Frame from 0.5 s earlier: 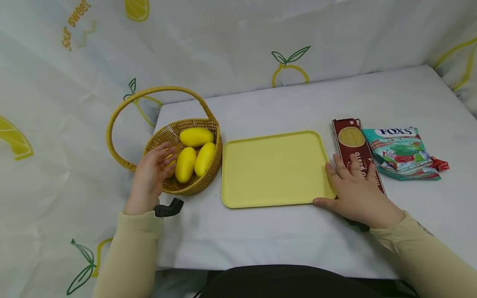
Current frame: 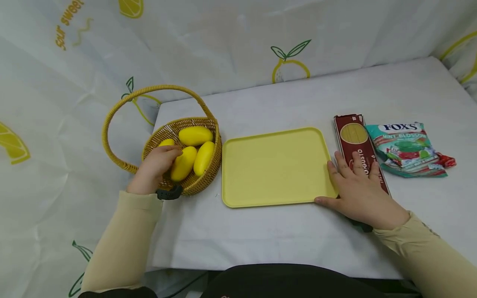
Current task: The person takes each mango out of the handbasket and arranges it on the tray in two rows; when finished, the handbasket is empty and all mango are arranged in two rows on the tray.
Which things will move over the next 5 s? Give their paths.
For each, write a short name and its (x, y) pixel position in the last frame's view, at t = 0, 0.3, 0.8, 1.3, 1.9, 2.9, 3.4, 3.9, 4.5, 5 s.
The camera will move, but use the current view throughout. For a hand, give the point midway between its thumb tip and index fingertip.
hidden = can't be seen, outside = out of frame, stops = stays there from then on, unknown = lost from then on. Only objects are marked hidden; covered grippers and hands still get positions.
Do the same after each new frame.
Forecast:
yellow mango: (183, 164) (183, 165) (183, 161) (203, 150) (282, 149) (313, 144) stops
left hand: (186, 150) (189, 155) (186, 152) (202, 143) (281, 140) (312, 136) (307, 137) (281, 137) (193, 134) (191, 144)

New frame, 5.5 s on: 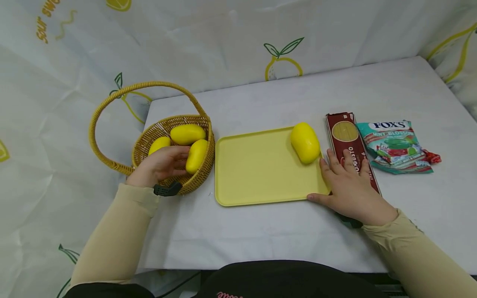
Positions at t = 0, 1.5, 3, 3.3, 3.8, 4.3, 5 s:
yellow mango: (197, 156) (198, 136) (246, 148) (246, 149) (247, 148) (243, 148) (243, 148)
left hand: (196, 149) (195, 136) (245, 146) (244, 148) (243, 147) (236, 152) (203, 140)

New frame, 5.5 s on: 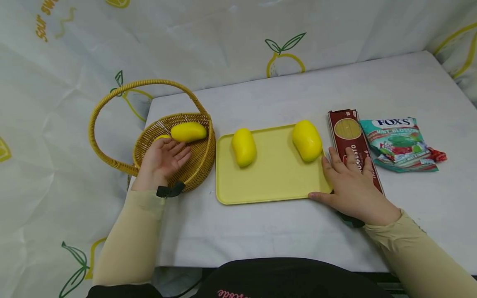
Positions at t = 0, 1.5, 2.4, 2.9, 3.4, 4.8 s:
yellow mango: (189, 132) (190, 131) (190, 122) (218, 133) (270, 160) (281, 174)
left hand: (178, 140) (184, 132) (185, 115) (213, 128) (269, 155) (280, 166)

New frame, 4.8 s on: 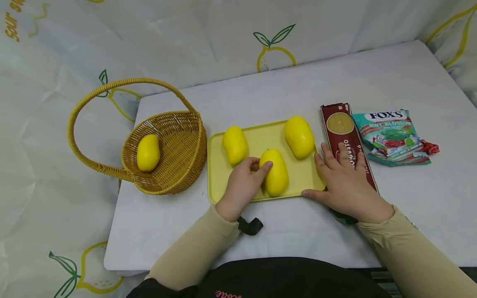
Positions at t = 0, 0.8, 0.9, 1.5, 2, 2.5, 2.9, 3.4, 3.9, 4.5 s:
yellow mango: (148, 152) (148, 152) (148, 152) (148, 152) (148, 152) (148, 152) (162, 148) (182, 144) (194, 138) (189, 123)
left hand: (272, 164) (265, 160) (262, 160) (199, 130) (134, 121) (121, 128) (138, 133) (172, 136) (189, 132) (176, 117)

